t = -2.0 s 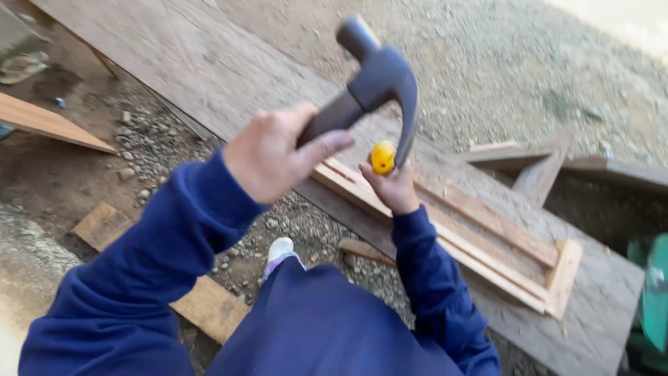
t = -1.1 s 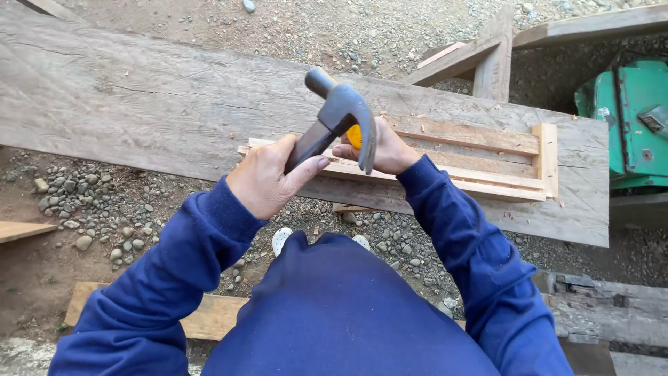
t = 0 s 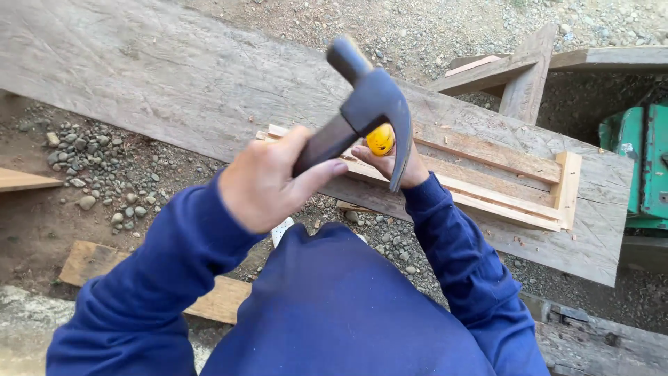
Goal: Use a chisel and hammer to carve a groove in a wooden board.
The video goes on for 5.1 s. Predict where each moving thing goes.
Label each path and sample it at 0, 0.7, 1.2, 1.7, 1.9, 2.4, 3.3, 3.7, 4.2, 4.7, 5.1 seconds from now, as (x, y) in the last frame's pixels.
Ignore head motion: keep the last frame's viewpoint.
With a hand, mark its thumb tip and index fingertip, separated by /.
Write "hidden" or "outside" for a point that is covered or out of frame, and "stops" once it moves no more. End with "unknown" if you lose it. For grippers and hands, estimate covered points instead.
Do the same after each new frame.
claw hammer with dark handle: (350, 122) (301, 99) (259, 133) (256, 155) (257, 154) (256, 154) (257, 158) (254, 158) (257, 159) (256, 158) (261, 155)
yellow-handled chisel: (380, 141) (363, 150) (351, 156) (324, 148) (315, 146) (323, 144) (482, 172) (464, 166) (457, 163) (456, 162) (448, 154)
left hand: (337, 167)/(309, 161) (319, 173)/(297, 151) (268, 158)/(251, 164) (265, 172)/(242, 179) (265, 172)/(244, 174) (263, 170)/(245, 178) (265, 172)/(244, 180) (264, 172)/(244, 181) (265, 172)/(245, 181) (264, 172)/(245, 182) (269, 168)/(255, 181)
right hand: (357, 151)/(363, 131) (353, 157)/(357, 135) (332, 158)/(340, 140) (311, 153)/(321, 140) (301, 146)/(312, 136) (318, 140)/(326, 134) (479, 149)/(481, 163) (457, 145)/(464, 155) (445, 141)/(451, 152) (443, 142)/(450, 153) (430, 139)/(442, 146)

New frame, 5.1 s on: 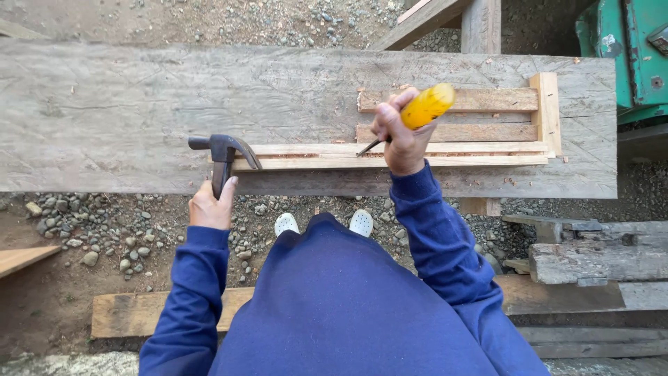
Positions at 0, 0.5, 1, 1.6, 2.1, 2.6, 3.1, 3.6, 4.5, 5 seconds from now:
claw hammer with dark handle: (221, 166) (359, 92) (419, 47) (359, 125) (355, 125) (340, 131) (198, 121) (218, 168) stops
yellow-handled chisel: (407, 118) (384, 124) (392, 124) hidden hidden hidden (336, 130) (273, 148) (446, 123) (391, 107)
left hand: (234, 178)/(224, 193) (336, 147)/(298, 123) (391, 130)/(335, 100) (346, 158)/(305, 132) (346, 160)/(302, 136) (330, 165)/(291, 143) (214, 147)/(196, 165) (229, 183)/(206, 198) (231, 186)/(211, 199) (233, 186)/(214, 201)
right hand: (384, 106)/(399, 111) (355, 123)/(365, 116) (369, 130)/(379, 106) (358, 124)/(365, 110) (353, 122)/(360, 112) (340, 119)/(342, 109) (313, 119)/(327, 119) (261, 154)/(270, 138) (460, 99)/(457, 115) (362, 106)/(373, 107)

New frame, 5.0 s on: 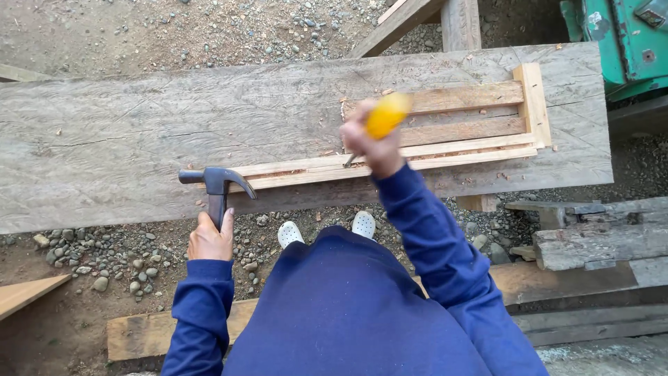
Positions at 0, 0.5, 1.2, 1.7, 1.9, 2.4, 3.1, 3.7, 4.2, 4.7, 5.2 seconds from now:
claw hammer with dark handle: (217, 197) (218, 197) (220, 194) (219, 196) (219, 198) (216, 194) (216, 197) (171, 249) (185, 239) (221, 220) (212, 224)
yellow-handled chisel: (376, 125) (270, 168) (281, 168) (291, 173) (303, 163) (270, 192) (281, 185) (274, 182) (272, 177) stops
left hand: (231, 210)/(214, 227) (231, 210)/(213, 226) (232, 208)/(213, 223) (230, 210)/(212, 224) (229, 211)/(211, 225) (229, 213)/(210, 221) (231, 212)/(213, 224) (174, 249)/(197, 249) (182, 239)/(205, 244) (212, 233)/(225, 242) (213, 232)/(228, 244)
right hand: (347, 127)/(358, 127) (256, 180)/(264, 165) (268, 176)/(272, 167) (273, 184)/(282, 168) (284, 165)/(292, 155) (257, 206)/(260, 186) (268, 197)/(274, 180) (260, 195)/(266, 178) (253, 189)/(263, 174) (257, 188)/(265, 175) (259, 186)/(265, 174)

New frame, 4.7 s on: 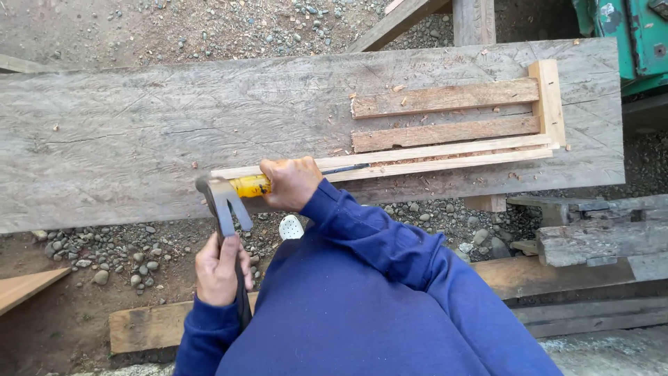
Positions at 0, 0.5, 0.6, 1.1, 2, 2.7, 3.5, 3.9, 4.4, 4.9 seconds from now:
claw hammer with dark handle: (225, 225) (216, 229) (186, 230) (200, 222) (177, 226) (212, 218) (210, 214) (203, 227) (206, 240) (212, 232)
yellow-handled chisel: (280, 181) (280, 179) (279, 178) (281, 179) (283, 178) (289, 177) (471, 138) (293, 169) (280, 174) (286, 172)
left hand: (216, 239)/(230, 247) (218, 238)/(233, 249) (195, 235)/(215, 245) (205, 229)/(221, 241) (183, 230)/(204, 239) (229, 224)/(236, 237) (225, 220)/(227, 234) (208, 234)/(218, 245) (229, 245)/(229, 248) (227, 235)/(228, 235)
right hand: (261, 191)/(269, 178) (263, 188)/(269, 176) (262, 188)/(269, 177) (262, 187)/(272, 175) (269, 185)/(274, 175) (275, 186)/(280, 177) (460, 130)/(467, 135) (278, 173)/(284, 159) (266, 182)/(274, 173) (273, 180)/(279, 168)

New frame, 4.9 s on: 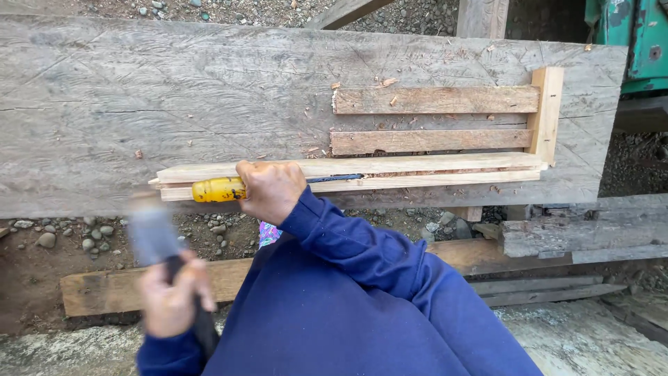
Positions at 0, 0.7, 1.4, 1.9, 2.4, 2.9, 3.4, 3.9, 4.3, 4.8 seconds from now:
claw hammer with dark handle: (169, 261) (145, 260) (205, 246) (168, 234) (178, 224) (175, 226) stops
yellow-handled chisel: (259, 185) (263, 185) (281, 185) (465, 202) (298, 319) (281, 305) (468, 231) (463, 245) (433, 230) (577, 247)
left hand: (188, 263)/(189, 262) (185, 268)/(186, 266) (226, 264)/(225, 262) (194, 254)/(189, 257) (200, 249)/(186, 253) (198, 248)/(182, 253) (195, 248)/(177, 255) stops
right hand: (243, 193)/(250, 181) (250, 191)/(254, 179) (268, 192)/(273, 179) (441, 184)/(453, 189) (261, 327)/(288, 319) (245, 309)/(271, 308) (461, 217)/(465, 220) (457, 233)/(459, 234) (423, 218)/(424, 218) (573, 220)/(567, 229)

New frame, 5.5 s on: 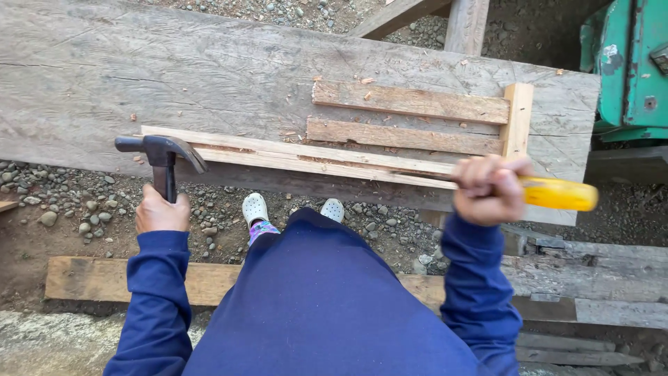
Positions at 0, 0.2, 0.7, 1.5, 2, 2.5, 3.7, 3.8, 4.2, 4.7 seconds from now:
claw hammer with dark handle: (163, 172) (161, 170) (159, 168) (154, 171) (151, 170) (152, 172) (160, 166) (163, 163) (172, 158) (183, 167)
yellow-handled chisel: (501, 187) (545, 202) (453, 189) (405, 227) (527, 181) (606, 208) (652, 230) (596, 217) (420, 184) (346, 174)
left hand: (178, 195)/(163, 198) (177, 193)/(162, 197) (176, 193)/(164, 194) (175, 193)/(160, 199) (172, 193)/(154, 196) (170, 196)/(157, 201) (177, 189)/(160, 193) (180, 185)/(163, 189) (188, 180)/(170, 185) (194, 186)/(170, 190)
right hand: (505, 170)/(502, 177) (561, 184)/(546, 195) (446, 171)/(447, 175) (374, 219)/(391, 223) (530, 168)/(522, 173) (593, 189)/(597, 191) outside/(657, 226) (633, 204)/(604, 212) (412, 165)/(414, 169) (334, 151)/(344, 160)

